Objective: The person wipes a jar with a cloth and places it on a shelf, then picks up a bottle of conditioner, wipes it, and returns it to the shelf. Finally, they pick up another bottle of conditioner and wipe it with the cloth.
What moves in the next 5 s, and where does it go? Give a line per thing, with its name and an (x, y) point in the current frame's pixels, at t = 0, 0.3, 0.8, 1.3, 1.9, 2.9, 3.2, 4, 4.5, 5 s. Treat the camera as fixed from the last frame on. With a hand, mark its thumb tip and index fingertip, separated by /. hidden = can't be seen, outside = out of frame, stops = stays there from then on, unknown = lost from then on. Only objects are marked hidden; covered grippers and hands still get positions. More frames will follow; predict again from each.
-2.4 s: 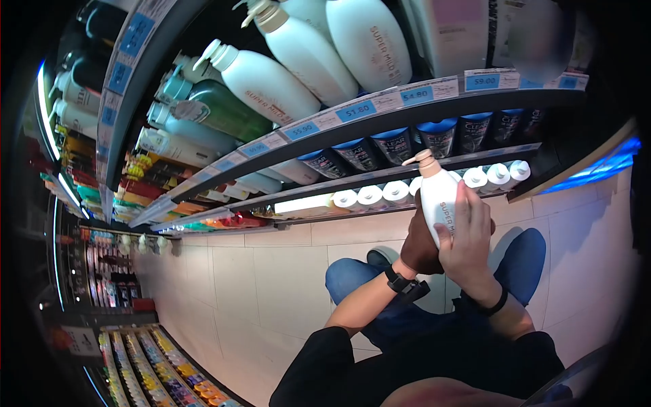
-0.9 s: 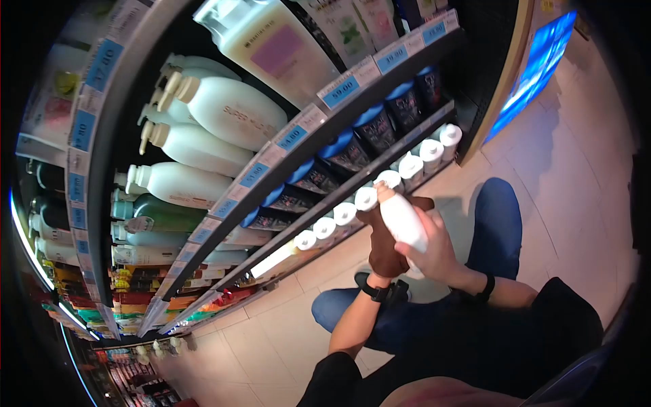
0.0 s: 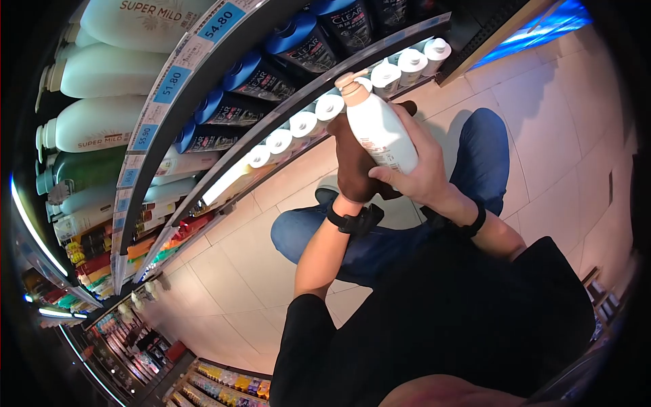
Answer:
brown cloth: (353, 163) (342, 154) (371, 166) (366, 168) (369, 184) (336, 158) (341, 159) (355, 177) (325, 171) (325, 156)
white Super Mild bottle with tan pump: (379, 130) (384, 162) (408, 112) (406, 121) (420, 135) (396, 171) (416, 189) (366, 137) (354, 119) (248, 31)
left hand: (400, 143)/(390, 118) (395, 143)/(388, 109) (421, 167)/(391, 111) (416, 166)/(406, 116) (411, 174)/(403, 127) (362, 159)/(354, 119) (390, 165)/(382, 142) (397, 171)/(364, 123) (369, 155)/(334, 115) (362, 155)/(344, 108)
right hand: (374, 170)/(397, 103) (386, 184)/(386, 131) (404, 125)/(412, 99) (421, 158)/(425, 95) (413, 160)/(408, 98) (407, 181)/(394, 145) (433, 233)/(389, 189) (387, 187)/(356, 110) (325, 153)/(334, 70) (142, 192)/(97, 53)

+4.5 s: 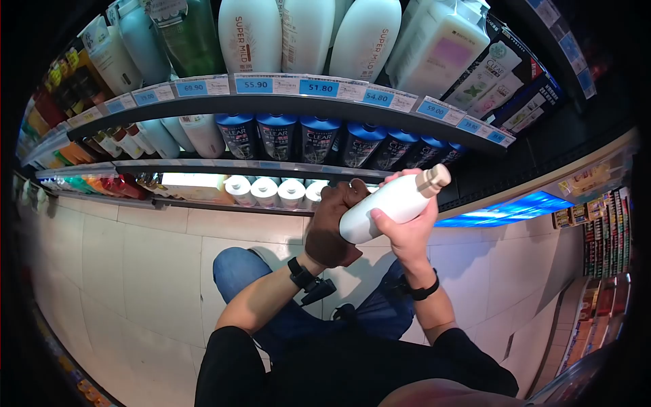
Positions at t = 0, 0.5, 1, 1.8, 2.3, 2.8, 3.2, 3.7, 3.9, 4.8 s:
brown cloth: (330, 229) (343, 218) (302, 223) (318, 227) (315, 230) (308, 226) (304, 223) (320, 216) (319, 215) (314, 213)
white Super Mild bottle with tan pump: (387, 207) (422, 134) (351, 177) (350, 184) (346, 180) (345, 187) (344, 198) (408, 64) (401, 37) (359, 38)
white Super Mild bottle with tan pump: (365, 39) (365, 39) (365, 39) (361, 37) (364, 37) (361, 14) stops
left hand: (363, 237)/(370, 198) (365, 233)/(385, 197) (354, 226)/(338, 177) (362, 241)/(359, 193) (360, 235)/(364, 195) (350, 225)/(347, 187) (348, 225)/(340, 184) (354, 230)/(340, 193) (337, 230)/(333, 199) (332, 228)/(327, 188)
right hand: (372, 213)/(404, 175) (395, 145)/(425, 76) (320, 197)/(363, 136) (374, 5)/outside outside outside (346, 190)/(361, 159) (490, 10)/(488, 5) outside outside

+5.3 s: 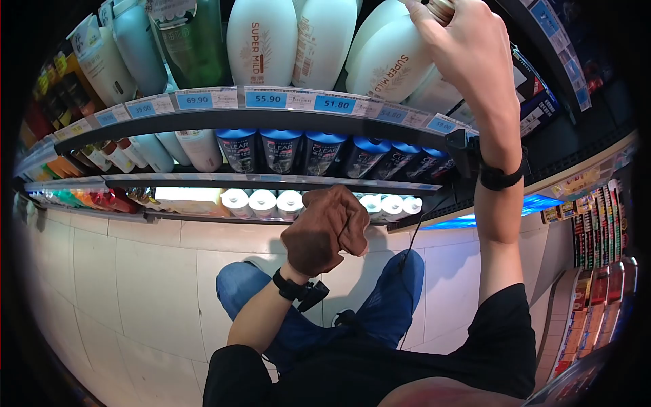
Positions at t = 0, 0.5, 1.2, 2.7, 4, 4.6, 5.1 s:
brown cloth: (324, 229) (326, 227) (335, 227) (327, 228) (305, 220) (307, 220) (313, 216)
white Super Mild bottle with tan pump: (392, 63) (390, 62) (393, 48) (388, 63) stops
white Super Mild bottle with beige pump: (324, 43) (324, 43) (324, 43) (327, 45) (332, 253) (326, 249) (327, 251)
left hand: (342, 240)/(342, 209) (350, 238)/(348, 210) (362, 237)/(369, 226) (350, 233)/(337, 195) (341, 235)/(337, 200) (342, 231)/(340, 211) (358, 232)/(348, 204)
right hand: outside/(444, 16) (421, 9)/outside (392, 49)/(447, 10) outside (336, 253)/(341, 244) (332, 251)/(333, 240) (399, 243)/(390, 215)

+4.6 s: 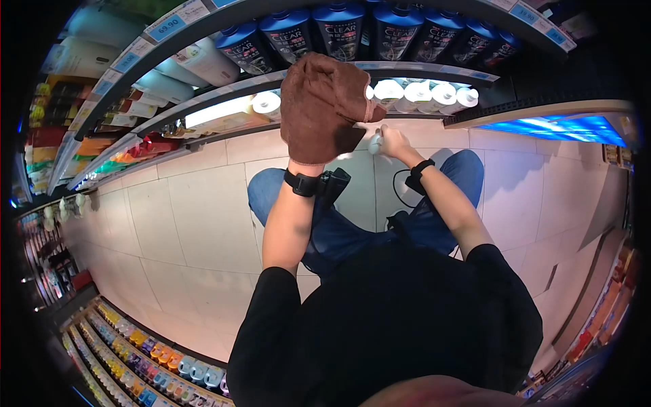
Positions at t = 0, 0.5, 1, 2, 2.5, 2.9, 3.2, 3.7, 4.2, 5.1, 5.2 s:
brown cloth: (323, 108) (323, 100) (316, 100) (301, 109) (292, 106) (272, 104) (277, 104) (288, 100) (285, 98) (278, 110) (283, 109)
white Super Mild bottle with beige pump: hidden hidden outside outside outside (367, 152) (360, 158) (349, 149) (341, 161) stops
left hand: (371, 117)/(363, 92) (385, 115)/(366, 81) (362, 85)/(338, 69) (347, 84)/(324, 75) (335, 91)/(309, 68) (321, 84)/(290, 65) (332, 98)/(298, 69) (335, 97)/(311, 74) (329, 82)/(306, 60) (334, 106)/(300, 77) (337, 106)/(307, 81)
right hand: (382, 146)/(383, 134) (418, 120)/(400, 78) unknown

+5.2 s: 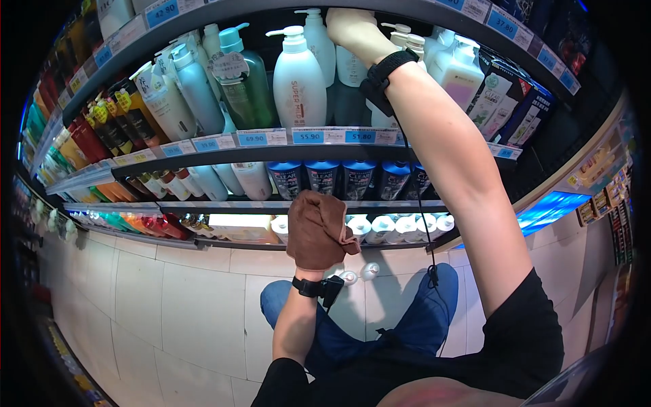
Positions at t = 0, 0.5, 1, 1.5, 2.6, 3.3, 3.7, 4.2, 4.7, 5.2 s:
brown cloth: (319, 230) (323, 230) (323, 230) (318, 229) (330, 227) (324, 224) (321, 231) (319, 231) (319, 233) (333, 232)
white Super Mild bottle with beige pump: (351, 63) (348, 80) (361, 93) (389, 277) (363, 292) stops
white Super Mild pump bottle: hidden hidden hidden hidden (351, 48) (347, 53) (352, 51) (351, 51) (351, 50) (349, 70)
left hand: (356, 232)/(339, 213) (352, 213)/(339, 207) (355, 224)/(339, 207) (352, 221)/(334, 204) (363, 213)/(346, 206) (353, 219)/(340, 211) (355, 223)/(335, 210) (358, 229)/(339, 210) (358, 231)/(339, 209) (362, 220)/(346, 210)
right hand: outside (311, 35)/(320, 30) (375, 73)/(392, 51) (403, 279)/(406, 267) (369, 297)/(356, 271) (321, 19)/(325, 20) (329, 27)/(342, 22) (341, 26)/(348, 2) (333, 22)/(335, 17) (316, 33)/(326, 33)

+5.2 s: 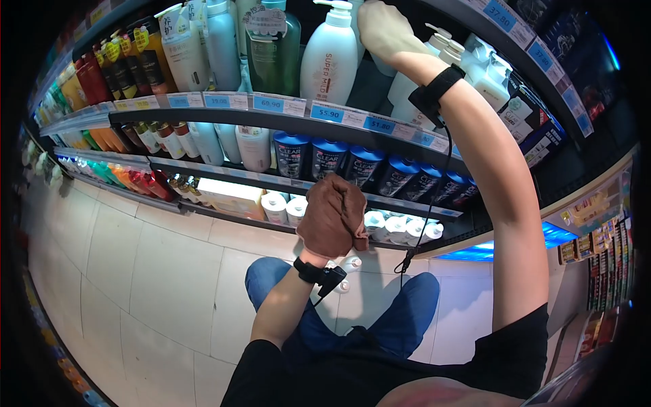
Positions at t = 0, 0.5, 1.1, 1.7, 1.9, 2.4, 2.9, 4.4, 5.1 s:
white Super Mild pump bottle: (382, 59) (380, 70) (448, 214) (378, 260) stops
white Super Mild bottle with white pump: (329, 62) (329, 62) (329, 62) (329, 62) (329, 62) (329, 62) (329, 62) (403, 262) (393, 253)
left hand: (363, 210)/(350, 196) (375, 219)/(363, 202) (374, 213)/(361, 197) (370, 216)/(363, 193) (373, 220)/(361, 198) (378, 218)/(359, 195) (366, 222)/(354, 199) (367, 215)/(356, 197) (366, 204)/(356, 202)
right hand: (359, 16)/(368, 19) (384, 24)/(398, 22) (507, 208)/(519, 191) (382, 257)/(391, 251) (382, 258)/(392, 253) (391, 257)/(384, 234) (330, 50)/(345, 17) (412, 256)/(420, 254) (395, 257)/(398, 246)

